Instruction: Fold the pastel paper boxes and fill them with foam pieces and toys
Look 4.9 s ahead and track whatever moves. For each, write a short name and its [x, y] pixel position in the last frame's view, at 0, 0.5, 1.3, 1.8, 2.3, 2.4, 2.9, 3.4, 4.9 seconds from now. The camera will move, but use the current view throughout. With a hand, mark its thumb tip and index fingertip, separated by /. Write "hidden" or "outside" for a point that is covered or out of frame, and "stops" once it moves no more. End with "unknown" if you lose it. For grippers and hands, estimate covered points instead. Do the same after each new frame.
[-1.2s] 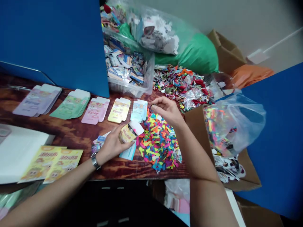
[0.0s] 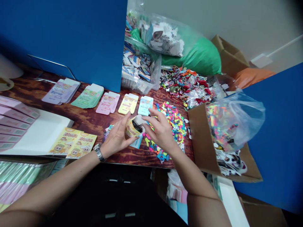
yellow paper box: [134, 127] [134, 131] [132, 132] [130, 133] [109, 137] [108, 140] [74, 138] [80, 145] [80, 145]
yellow paper box: [126, 105] [126, 105] [126, 105] [126, 105] [126, 105] [126, 105] [126, 105] [125, 117] [121, 128]
left hand: [137, 136]/[130, 112] [136, 139]/[135, 122] [135, 138]/[131, 117] [132, 137]/[129, 117] [115, 144]/[105, 122] [113, 146]/[106, 125] [99, 141]/[95, 123] [134, 126]/[119, 105] [124, 136]/[116, 113]
right hand: [144, 125]/[140, 118] [144, 132]/[137, 129] [139, 130]/[136, 128] [137, 136]/[133, 126] [117, 139]/[108, 128] [120, 129]/[114, 117] [127, 110]/[128, 95] [129, 117]/[126, 111] [124, 136]/[118, 123]

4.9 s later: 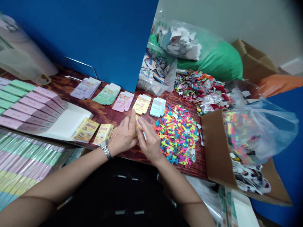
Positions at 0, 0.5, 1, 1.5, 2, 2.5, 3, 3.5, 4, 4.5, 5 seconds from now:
yellow paper box: [103, 134] [100, 130] [97, 136] [95, 135] stops
yellow paper box: [138, 124] [143, 135] [141, 134] [139, 134] [131, 136] [131, 130] [138, 133] [145, 134] [153, 135] [155, 136] [158, 132]
light blue card: [147, 138] [147, 138] [147, 138] [147, 137] [147, 137] [158, 127] [167, 127] [153, 132] [161, 133] [163, 131] [166, 129]
bunch of colorful foam pieces: hidden hidden hidden hidden hidden hidden hidden [191, 129] [193, 128] [162, 133] [157, 134]
left hand: [138, 132]/[135, 109] [116, 153]/[127, 139] [99, 148]/[107, 129] [112, 148]/[113, 126] [135, 145]/[132, 123] [134, 137]/[127, 124] [141, 141]/[135, 128] [147, 143]/[143, 128] [154, 142]/[152, 128] [156, 142]/[156, 130] [158, 140]/[158, 121]
right hand: [140, 131]/[137, 118] [154, 127]/[153, 121] [152, 125]/[151, 120] [144, 125]/[145, 122] [147, 142]/[150, 127] [168, 127]/[167, 123] [171, 129]/[166, 123] [189, 127]/[187, 124] [192, 128]/[190, 129] [162, 135]/[157, 133] [184, 114]/[182, 111]

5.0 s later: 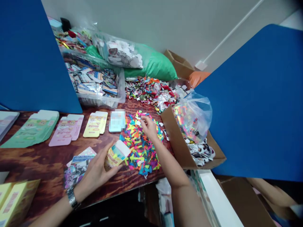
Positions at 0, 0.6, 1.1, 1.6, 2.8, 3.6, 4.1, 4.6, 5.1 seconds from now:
yellow paper box: [117, 154] [113, 153] [111, 143] [107, 149] [95, 167] [16, 200] [38, 200] stops
yellow paper box: [94, 125] [94, 125] [94, 125] [94, 125] [94, 125] [93, 126] [85, 154] [97, 157] [91, 162]
light blue card: [118, 151] [115, 147] [112, 140] [108, 146] hidden hidden hidden hidden hidden
left hand: [119, 163]/[114, 142] [114, 158]/[110, 140] [115, 150]/[107, 133] [113, 158]/[100, 136] [102, 171]/[86, 150] [65, 187]/[59, 165] [102, 156]/[74, 138] [102, 165]/[96, 150] [100, 166]/[85, 146]
right hand: [142, 121]/[140, 119] [142, 102]/[144, 100] [124, 122]/[124, 120] [116, 152]/[112, 147] [102, 174]/[89, 163] [96, 128]/[93, 113] [90, 151]/[82, 145] [104, 159]/[100, 146] [98, 161]/[90, 160]

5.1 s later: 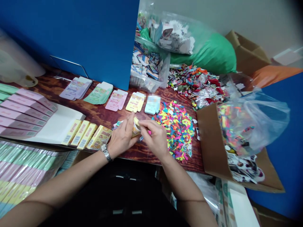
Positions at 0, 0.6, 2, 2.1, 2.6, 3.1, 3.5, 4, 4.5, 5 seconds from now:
yellow paper box: [136, 125] [139, 125] [134, 126] [133, 125] [140, 133] [142, 133] [146, 135] [153, 136] [153, 135] [150, 130]
dark picture card: hidden hidden [145, 135] [151, 132] [149, 132] [147, 131] [152, 134] [157, 135] [156, 131] [154, 128]
bunch of small foam pieces: hidden hidden hidden hidden hidden [188, 147] [192, 149] [185, 133] [159, 131] hidden
left hand: [138, 133]/[134, 112] [141, 140]/[130, 108] [136, 135]/[131, 119] [136, 134]/[129, 119] [142, 139]/[141, 126] [146, 142]/[142, 124] [148, 143]/[147, 126] [154, 144]/[153, 128] [153, 140]/[153, 126] [149, 135]/[149, 121]
right hand: [142, 126]/[137, 124] [152, 118]/[151, 110] [145, 136]/[148, 132] [156, 133]/[155, 129] [148, 136]/[142, 132] [191, 148]/[193, 146] [192, 146]/[195, 147] [184, 132]/[183, 134] [159, 135]/[157, 132] [183, 96]/[183, 94]

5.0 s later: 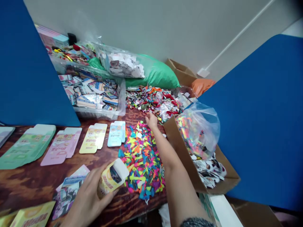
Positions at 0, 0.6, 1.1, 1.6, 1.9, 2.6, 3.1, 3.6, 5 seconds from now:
yellow paper box: [33, 216] [33, 216] [33, 216] [33, 216] [33, 216] [33, 216] [33, 216] [33, 216] outside
yellow paper box: [113, 177] [111, 169] [112, 168] [106, 163] [96, 172] [86, 183] [83, 194] [80, 204] outside
dark picture card: [116, 175] [113, 168] [114, 167] hidden hidden hidden hidden hidden hidden
olive green toy: hidden hidden [144, 106] [134, 118] [103, 161] [91, 177] hidden hidden hidden
left hand: [113, 185]/[109, 165] [112, 179]/[109, 158] [111, 178]/[108, 158] [113, 170]/[104, 153] [108, 177]/[97, 158] [97, 185]/[88, 165] [98, 196]/[86, 169] [94, 200]/[89, 183] outside/[53, 213]
right hand: [147, 116]/[146, 114] [148, 110]/[148, 110] [145, 109]/[146, 105] [136, 117]/[136, 118] [106, 161]/[107, 163] [99, 182]/[94, 179] [92, 205]/[91, 182] [100, 189]/[97, 173] [70, 209]/[60, 202]

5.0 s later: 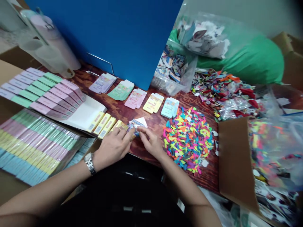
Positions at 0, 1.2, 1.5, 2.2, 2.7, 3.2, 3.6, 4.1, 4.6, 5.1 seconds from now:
yellow paper box: [152, 103] [154, 121] [154, 125] [150, 127] [151, 129] [156, 119] [128, 116] [151, 138] [148, 129] [155, 138]
dark picture card: hidden hidden hidden hidden hidden [144, 132] [153, 133] [166, 134] [181, 135] [176, 144]
left hand: [129, 141]/[135, 129] [153, 131]/[152, 115] [154, 135]/[158, 118] [152, 135]/[150, 112] [150, 134]/[153, 114] [155, 144]/[148, 105] [146, 127]/[134, 95] [150, 148]/[155, 127] [153, 140]/[148, 123] [161, 148]/[162, 131]
right hand: [141, 133]/[137, 127] [162, 127]/[164, 117] [160, 134]/[157, 126] [159, 131]/[157, 123] [155, 138]/[160, 122] [169, 118]/[166, 109] [135, 133]/[135, 123] [155, 139]/[158, 133] [185, 134]/[182, 129] [161, 146]/[166, 129]

